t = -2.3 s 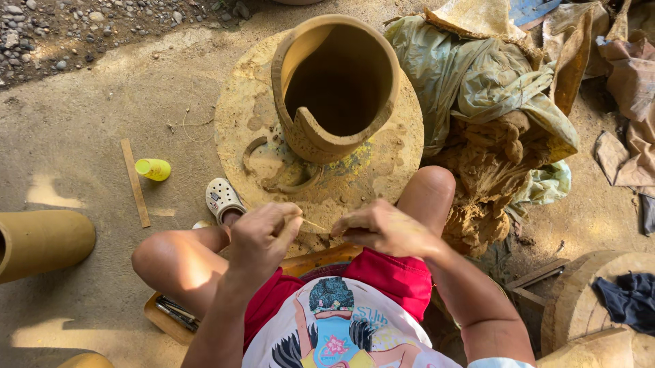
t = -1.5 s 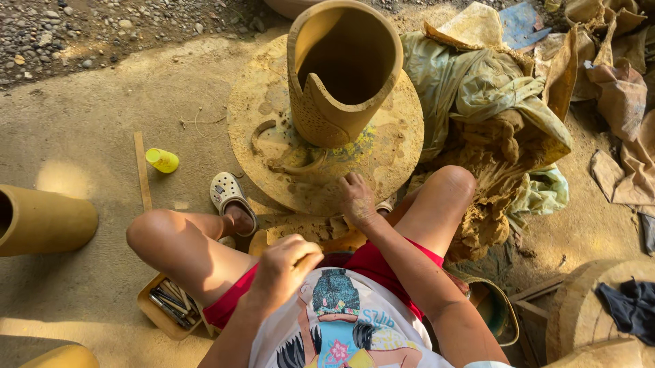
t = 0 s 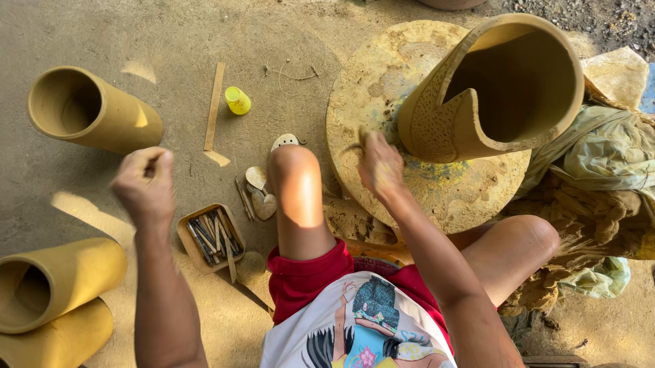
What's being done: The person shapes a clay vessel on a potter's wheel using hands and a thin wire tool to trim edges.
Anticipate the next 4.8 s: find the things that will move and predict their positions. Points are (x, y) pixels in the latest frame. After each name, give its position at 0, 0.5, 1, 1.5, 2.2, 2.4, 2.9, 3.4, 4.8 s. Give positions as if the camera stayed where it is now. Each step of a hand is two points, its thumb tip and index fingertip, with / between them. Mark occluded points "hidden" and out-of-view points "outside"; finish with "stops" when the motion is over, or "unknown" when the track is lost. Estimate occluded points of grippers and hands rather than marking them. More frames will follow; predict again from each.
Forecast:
round potter's wheel: (428, 131) (428, 131) (428, 131) (428, 131) (428, 131) (428, 131) (408, 131) (412, 133) (406, 132)
curved clay trimmings: (366, 141) (538, 279) (560, 350) (435, 367) hidden hidden hidden hidden hidden
thin wire trimming tool: (150, 169) (212, 155) hidden hidden hidden hidden hidden hidden hidden
left hand: (164, 157)/(165, 156) (222, 152)/(216, 153) (241, 159)/(236, 156) (245, 158)/(241, 152) (238, 118)/(236, 106) (308, 124)/(300, 100) (329, 146)/(324, 169) (329, 146)/(301, 139) (337, 163)/(307, 160)
right hand: (371, 150)/(362, 148) (514, 285)/(518, 272) (529, 358)/(544, 344) (409, 358)/(431, 359) (463, 344)/(462, 346) (462, 344)/(466, 351) (622, 274)/(606, 290) (506, 151)/(536, 115) (454, 151)/(483, 117)

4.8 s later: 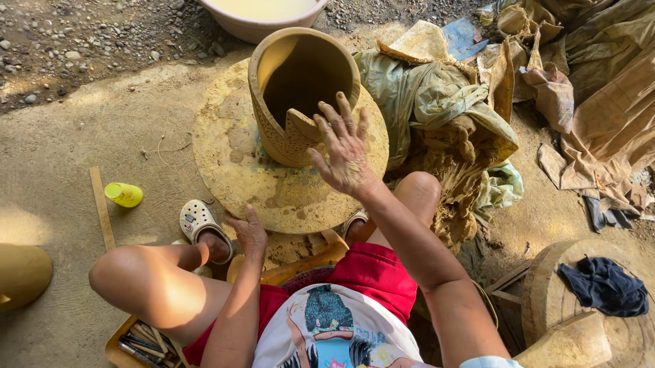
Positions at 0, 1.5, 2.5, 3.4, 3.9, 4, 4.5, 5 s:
left hand: (249, 204)/(223, 215) (245, 205)/(218, 217) (259, 211)/(244, 222) (244, 205)/(224, 214) (237, 201)/(221, 208) (228, 199)/(214, 205) (231, 202)/(213, 201) (216, 198)/(208, 197)
right hand: (314, 150)/(320, 115) (369, 78)/(350, 58) (273, 142)/(296, 106) (319, 137)/(341, 105) (314, 129)/(322, 114) (331, 127)/(335, 112) (337, 143)/(333, 108) (358, 52)/(339, 60)

